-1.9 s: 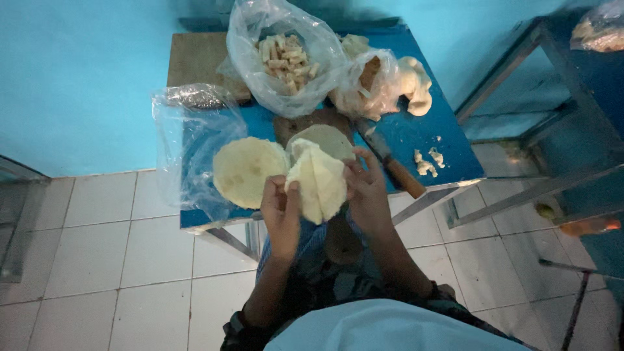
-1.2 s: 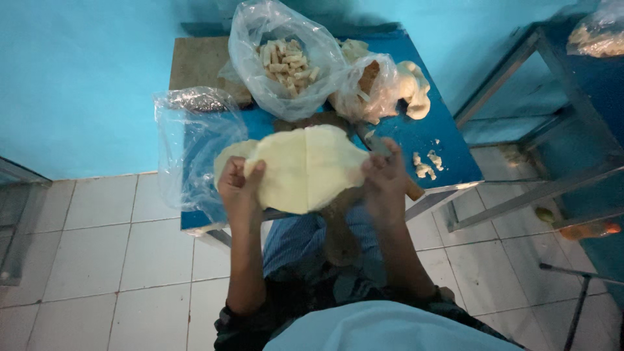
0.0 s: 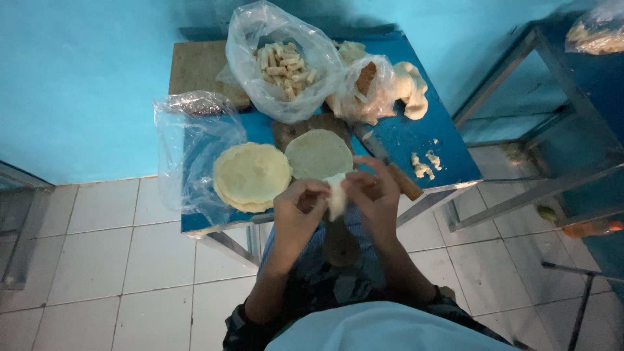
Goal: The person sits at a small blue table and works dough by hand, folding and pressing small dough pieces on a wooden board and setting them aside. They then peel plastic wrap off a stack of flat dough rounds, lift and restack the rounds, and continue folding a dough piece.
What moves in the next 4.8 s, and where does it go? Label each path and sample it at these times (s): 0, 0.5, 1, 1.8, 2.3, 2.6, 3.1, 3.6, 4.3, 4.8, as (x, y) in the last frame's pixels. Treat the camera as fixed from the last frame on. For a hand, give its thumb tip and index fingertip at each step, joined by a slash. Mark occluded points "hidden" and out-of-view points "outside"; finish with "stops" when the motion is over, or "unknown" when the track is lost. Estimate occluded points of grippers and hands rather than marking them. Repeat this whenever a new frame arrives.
thin pale dough round: (336, 195) (331, 191) (327, 195) (333, 201) (338, 191) (323, 206) (317, 202) (328, 214) (333, 199) (335, 196)
left hand: (325, 196)/(326, 189) (328, 193)/(322, 184) (334, 205)/(328, 196) (333, 208)/(334, 201) (316, 199)/(315, 194) (319, 200)/(310, 173) (308, 194)/(282, 173) (334, 205)/(328, 198) (326, 205)/(325, 197) (317, 203)/(323, 187)
right hand: (347, 185)/(356, 160) (339, 191)/(349, 161) (342, 189)/(351, 162) (342, 200)/(350, 163) (360, 193)/(372, 162) (350, 216)/(349, 178) (338, 205)/(349, 167) (345, 197)/(354, 164) (351, 199)/(361, 163) (379, 175)/(370, 147)

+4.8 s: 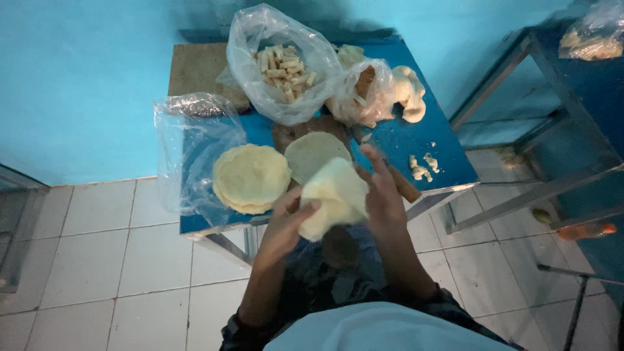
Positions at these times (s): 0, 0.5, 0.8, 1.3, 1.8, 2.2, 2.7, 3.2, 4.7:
thin pale dough round: (333, 198) (319, 198) (320, 190) (321, 204) (324, 204) (322, 204) (329, 203) (328, 201) (339, 196)
left hand: (315, 205)/(321, 189) (300, 207)/(300, 185) (296, 182)/(292, 168) (296, 184)/(289, 173) (302, 179)/(302, 173) (319, 191)/(316, 182) (324, 198)/(322, 185) (325, 199)/(317, 190) (319, 211)/(321, 201)
right hand: (378, 178)/(369, 150) (355, 193)/(367, 158) (346, 208)/(346, 203) (335, 202)/(332, 186) (338, 196)/(334, 181) (325, 202)/(335, 173) (334, 199)/(350, 171) (327, 201)/(342, 179) (342, 187)/(358, 146)

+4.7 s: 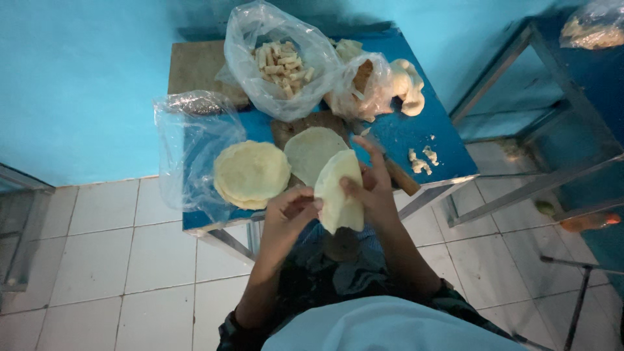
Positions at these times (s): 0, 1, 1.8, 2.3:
thin pale dough round: (339, 191) (334, 199) (325, 196) (333, 193)
left hand: (320, 206)/(322, 196) (340, 197)/(338, 192) (323, 201)/(321, 193) (303, 201)/(301, 186)
right hand: (342, 182)/(357, 140) (347, 194)/(359, 166) (348, 188)/(354, 164) (362, 179)/(376, 150)

